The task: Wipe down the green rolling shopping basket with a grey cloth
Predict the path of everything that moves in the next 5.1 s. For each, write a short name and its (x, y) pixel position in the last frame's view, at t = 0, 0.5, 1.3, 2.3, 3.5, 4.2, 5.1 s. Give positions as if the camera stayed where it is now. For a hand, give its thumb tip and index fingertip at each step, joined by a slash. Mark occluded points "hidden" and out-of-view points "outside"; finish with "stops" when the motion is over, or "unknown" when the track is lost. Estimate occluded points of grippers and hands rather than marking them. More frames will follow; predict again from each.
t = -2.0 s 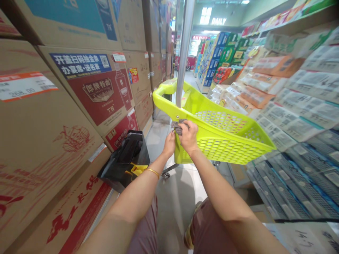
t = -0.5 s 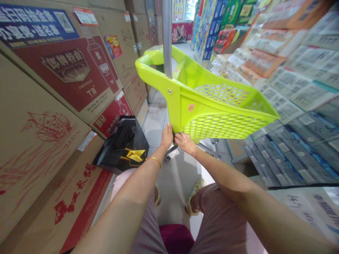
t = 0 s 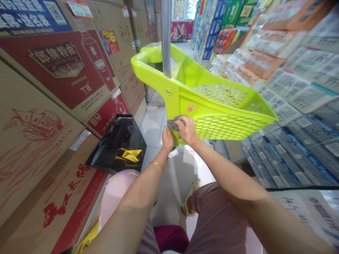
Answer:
grey cloth: (174, 125) (176, 137) (175, 139) (175, 141) (174, 134) (175, 128) (174, 125)
left hand: (168, 125)/(173, 128) (169, 125)/(174, 128) (169, 130)/(173, 132) (169, 130)/(174, 132) (168, 131)/(173, 132) (168, 118)/(172, 120) (168, 118)/(171, 122)
right hand: (178, 126)/(174, 122) (176, 138)/(173, 137) (176, 142)/(173, 140) (176, 144)/(174, 144) (175, 136)/(172, 135) (177, 130)/(173, 128) (177, 127)/(173, 125)

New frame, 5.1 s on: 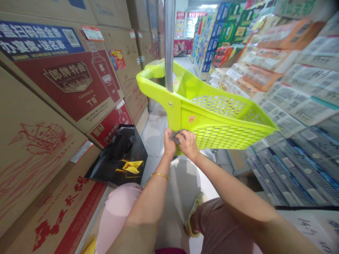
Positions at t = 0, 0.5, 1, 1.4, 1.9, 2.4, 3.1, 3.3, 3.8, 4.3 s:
grey cloth: (176, 136) (176, 119) (177, 136) (175, 119) (179, 135) (175, 117) (175, 125) (173, 118) (176, 133) (178, 109)
left hand: (170, 130)/(174, 133) (171, 131)/(176, 131) (169, 130)/(174, 136) (170, 118)/(173, 117) (166, 114)/(171, 118) (170, 115)/(174, 118) (166, 114)/(171, 120) (168, 116)/(172, 119) (162, 113)/(168, 118) (156, 113)/(160, 113)
right hand: (179, 138)/(175, 136) (179, 124)/(176, 118) (179, 138)/(176, 136) (174, 122)/(173, 117) (179, 135)/(175, 132) (175, 119)/(175, 115) (176, 125)/(173, 122) (173, 119)/(173, 115) (178, 133)/(173, 130) (180, 112)/(176, 107)

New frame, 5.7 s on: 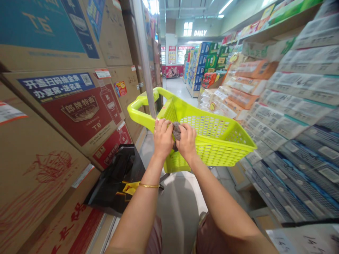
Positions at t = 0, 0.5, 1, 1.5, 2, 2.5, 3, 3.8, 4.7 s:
grey cloth: (177, 133) (190, 135) (187, 136) (178, 133) (191, 137) (190, 139) (177, 146) (176, 150) (179, 155)
left hand: (171, 129)/(175, 126) (173, 129)/(177, 126) (171, 131)/(175, 127) (170, 131)/(174, 127) (172, 131)/(175, 126) (170, 147)/(175, 136) (170, 151)/(174, 145) (170, 153)/(173, 151) (173, 157)/(175, 154)
right hand: (177, 134)/(177, 127) (192, 140)/(190, 130) (190, 138)/(186, 130) (181, 137)/(178, 127) (193, 140)/(190, 131) (192, 141)/(189, 132) (180, 152)/(176, 145) (179, 152)/(175, 147) (180, 157)/(176, 152)

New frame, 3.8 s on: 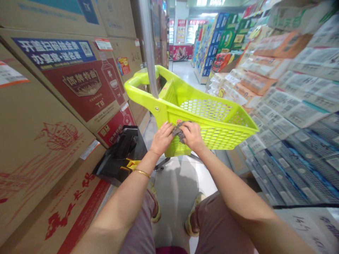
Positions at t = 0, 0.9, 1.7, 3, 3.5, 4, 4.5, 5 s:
lime green shopping cart: (191, 114) (191, 113) (190, 113) (188, 111) (183, 112) stops
grey cloth: (179, 131) (181, 137) (181, 137) (181, 135) (173, 140) (172, 141) (171, 141) (172, 154)
left hand: (173, 134)/(176, 132) (175, 138)/(177, 136) (175, 137)/(177, 135) (174, 140)/(176, 138) (170, 141)/(172, 138) (168, 141)/(171, 137) (169, 142)/(170, 142) (168, 141)/(172, 137)
right hand: (182, 133)/(178, 128) (183, 139)/(179, 134) (182, 137)/(178, 134) (182, 138)/(178, 133) (174, 145)/(170, 140) (176, 144)/(171, 142) (174, 144)/(170, 142) (175, 153)/(173, 153)

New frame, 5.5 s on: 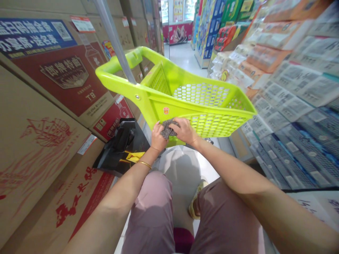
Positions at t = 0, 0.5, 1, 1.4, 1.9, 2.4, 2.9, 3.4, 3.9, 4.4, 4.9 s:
grey cloth: (169, 129) (172, 144) (176, 130) (172, 141) (174, 134) (173, 139) (172, 143) (175, 123) (172, 142) (173, 140) (173, 133)
right hand: (173, 129)/(168, 126) (176, 143)/(173, 143) (178, 130)/(175, 128) (176, 139)/(173, 139) (177, 134)/(173, 132) unknown

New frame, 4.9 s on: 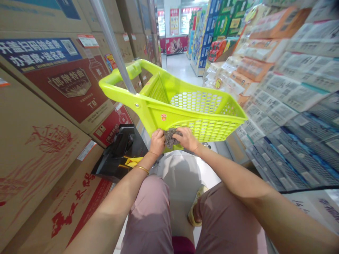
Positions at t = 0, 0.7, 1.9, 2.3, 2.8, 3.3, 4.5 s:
grey cloth: (171, 138) (179, 140) (183, 136) (178, 138) (175, 130) (176, 147) (177, 145)
left hand: (167, 136)/(167, 139) (171, 140)/(174, 134) (170, 137)/(174, 128) (169, 139)/(173, 130) (172, 136)/(172, 133) (171, 136)/(175, 129) (170, 136)/(175, 130)
right hand: (175, 137)/(172, 136) (182, 141)/(176, 137) (188, 138)/(184, 134) (184, 139)/(179, 136) (180, 132)/(174, 129) (179, 146)/(176, 145) (180, 145)/(176, 144)

